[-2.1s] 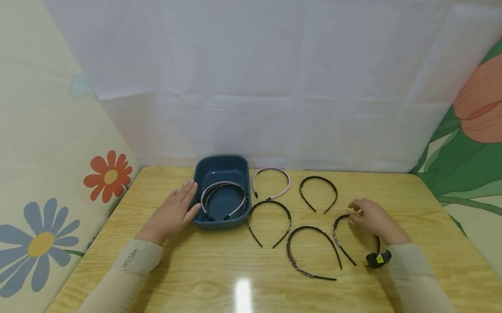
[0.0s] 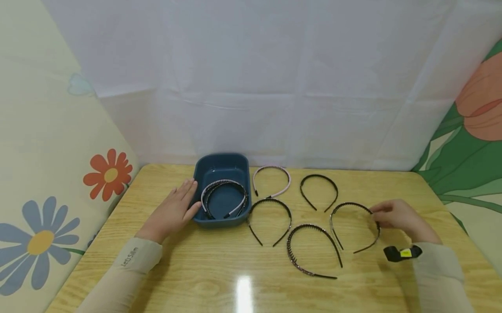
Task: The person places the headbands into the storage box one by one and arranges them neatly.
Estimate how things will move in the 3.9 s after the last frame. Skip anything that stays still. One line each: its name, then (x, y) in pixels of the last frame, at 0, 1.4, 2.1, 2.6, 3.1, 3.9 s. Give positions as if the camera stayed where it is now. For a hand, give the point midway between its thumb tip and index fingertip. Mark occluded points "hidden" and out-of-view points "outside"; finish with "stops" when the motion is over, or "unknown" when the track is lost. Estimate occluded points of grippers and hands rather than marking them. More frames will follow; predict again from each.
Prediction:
thin black headband with rhinestones: (355, 226) (316, 199) (295, 190) (280, 183) (264, 178) hidden
right hand: (353, 212) (318, 191) (299, 184) (286, 177) (268, 173) unknown

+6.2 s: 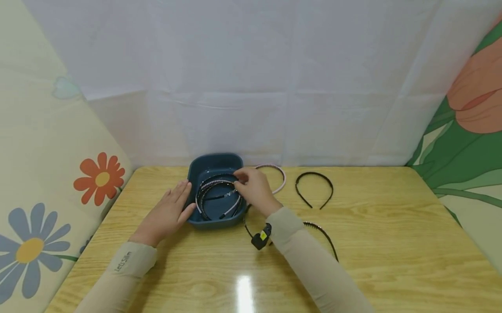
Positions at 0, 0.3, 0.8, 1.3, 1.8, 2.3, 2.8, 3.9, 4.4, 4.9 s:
right hand: (220, 177) (231, 174) (261, 172) (290, 172) (309, 177) (317, 186) (315, 190) (316, 193) (312, 192) (312, 185)

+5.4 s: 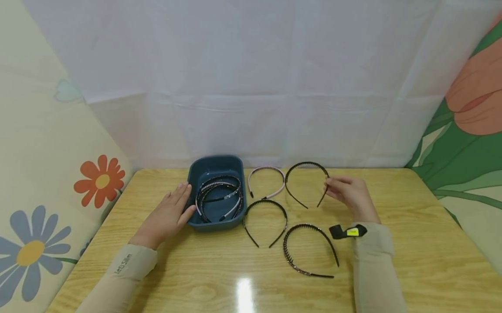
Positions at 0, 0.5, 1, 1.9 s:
plain black headband: (307, 183) (298, 175) (277, 173) hidden
right hand: (310, 178) (301, 173) (282, 172) unknown

